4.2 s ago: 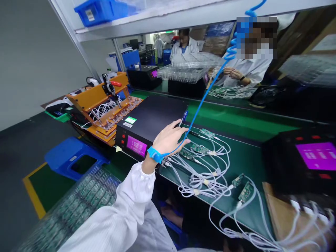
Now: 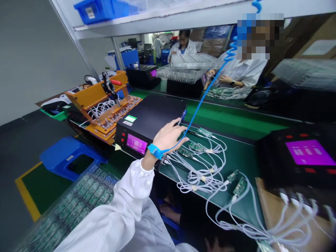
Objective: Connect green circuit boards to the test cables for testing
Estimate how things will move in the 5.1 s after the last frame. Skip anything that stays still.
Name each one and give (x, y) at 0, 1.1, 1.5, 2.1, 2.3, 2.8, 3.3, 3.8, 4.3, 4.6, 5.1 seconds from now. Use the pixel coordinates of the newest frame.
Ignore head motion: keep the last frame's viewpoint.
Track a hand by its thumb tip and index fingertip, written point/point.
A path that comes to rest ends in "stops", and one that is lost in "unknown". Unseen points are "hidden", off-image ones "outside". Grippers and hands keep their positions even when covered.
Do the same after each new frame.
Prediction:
green circuit board: (185, 152) (201, 152) (207, 152) (229, 143) (226, 140) (249, 130) hidden hidden hidden hidden hidden
green circuit board: (197, 147) hidden hidden hidden hidden hidden (197, 143) (211, 145) (246, 137) (228, 137) hidden
left hand: (187, 138)/(187, 129) (185, 131)/(188, 127) (206, 146)/(200, 154) (217, 155)/(207, 161) (217, 153)/(209, 164) (203, 148)/(197, 159) (194, 141)/(189, 145) (204, 139)/(202, 149) (214, 147)/(212, 151) (222, 148)/(219, 158) (197, 146)/(199, 146)
right hand: (200, 230)/(204, 241) (192, 146)/(191, 145) (206, 154)/(204, 148) (228, 139)/(227, 144) (227, 135)/(227, 137) (242, 124)/(242, 126) (196, 145)/(195, 141) (206, 145)/(206, 144) (232, 129)/(234, 136) (237, 124)/(238, 131) (204, 126)/(207, 125)

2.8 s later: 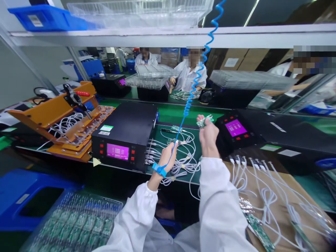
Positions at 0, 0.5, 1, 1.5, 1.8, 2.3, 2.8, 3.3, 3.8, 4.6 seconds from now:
green circuit board: hidden (174, 139) (183, 138) (203, 126) (193, 129) hidden hidden hidden hidden hidden
left hand: (178, 141)/(175, 151) (170, 137)/(167, 142) (177, 134)/(177, 142) (185, 138)/(185, 142) (191, 138)/(191, 146) (174, 141)/(175, 141) (167, 130)/(169, 130) (177, 129)/(178, 139) (181, 132)/(182, 136) (177, 123)/(176, 125)
right hand: (199, 117)/(200, 119) (173, 141)/(171, 138) (180, 139)/(179, 138) (193, 122)/(196, 127) (196, 118)/(199, 123) (176, 124)/(178, 123) (173, 129)/(170, 129) (183, 121)/(184, 123) (195, 114)/(197, 120) (182, 128)/(179, 126)

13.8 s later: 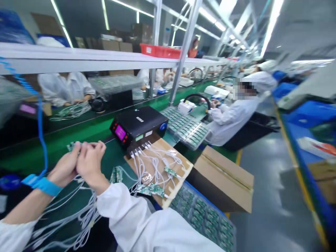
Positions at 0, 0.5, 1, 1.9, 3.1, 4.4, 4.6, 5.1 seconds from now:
bunch of green circuit boards: (72, 146) (48, 154) (50, 150) (51, 150) hidden (72, 154) (73, 155) (74, 156)
white test cable: hidden hidden (72, 181) (72, 181) (72, 181) (78, 173) (77, 173) (74, 175)
left hand: (86, 144)/(91, 149) (60, 150)/(54, 148) (58, 147)/(53, 146) (61, 145)/(54, 146) unknown
right hand: (84, 146)/(81, 146) (93, 155)/(99, 151) unknown

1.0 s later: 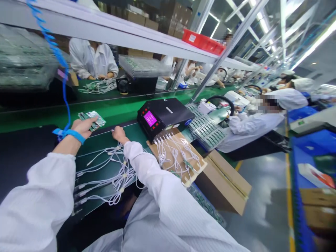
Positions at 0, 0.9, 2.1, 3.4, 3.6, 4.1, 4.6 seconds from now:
bunch of green circuit boards: (92, 120) (94, 119) hidden (113, 128) (113, 129) (114, 130) (116, 130)
white test cable: (108, 151) (108, 151) (108, 151) (122, 146) (123, 146) (124, 147) (127, 148)

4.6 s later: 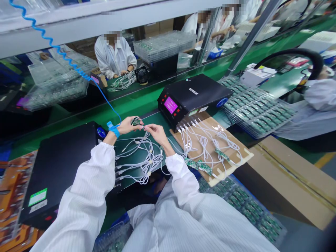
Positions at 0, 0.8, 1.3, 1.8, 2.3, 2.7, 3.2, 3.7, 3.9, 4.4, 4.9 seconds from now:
bunch of green circuit boards: (137, 122) (136, 123) (120, 119) (123, 116) (122, 113) (123, 113) (122, 113) (124, 112) (126, 109) (127, 114) (128, 115)
white test cable: (145, 138) (142, 139) (139, 128) (134, 131) (134, 131) hidden hidden hidden hidden hidden hidden
white test cable: hidden hidden hidden (127, 150) (141, 128) (139, 128) (139, 128) (140, 127) (140, 127) (149, 124) (147, 124)
left hand: (145, 129)/(142, 125) (144, 130)/(141, 126) (124, 111)/(120, 113) (126, 114)/(124, 111) (129, 110)/(124, 111) (130, 109)/(125, 111) (130, 110)/(125, 111) (131, 110)/(126, 112) (131, 107)/(126, 111) (137, 109)/(131, 113) (138, 113)/(134, 116)
right hand: (144, 127)/(143, 128) (142, 128)/(143, 131) (124, 132)/(123, 131) (126, 144)/(125, 144) (137, 122)/(137, 122) (135, 120)/(135, 121) (135, 121)/(135, 122) (137, 120)/(137, 120) (135, 120)/(135, 122) (147, 117)/(146, 113) (142, 116)/(140, 114)

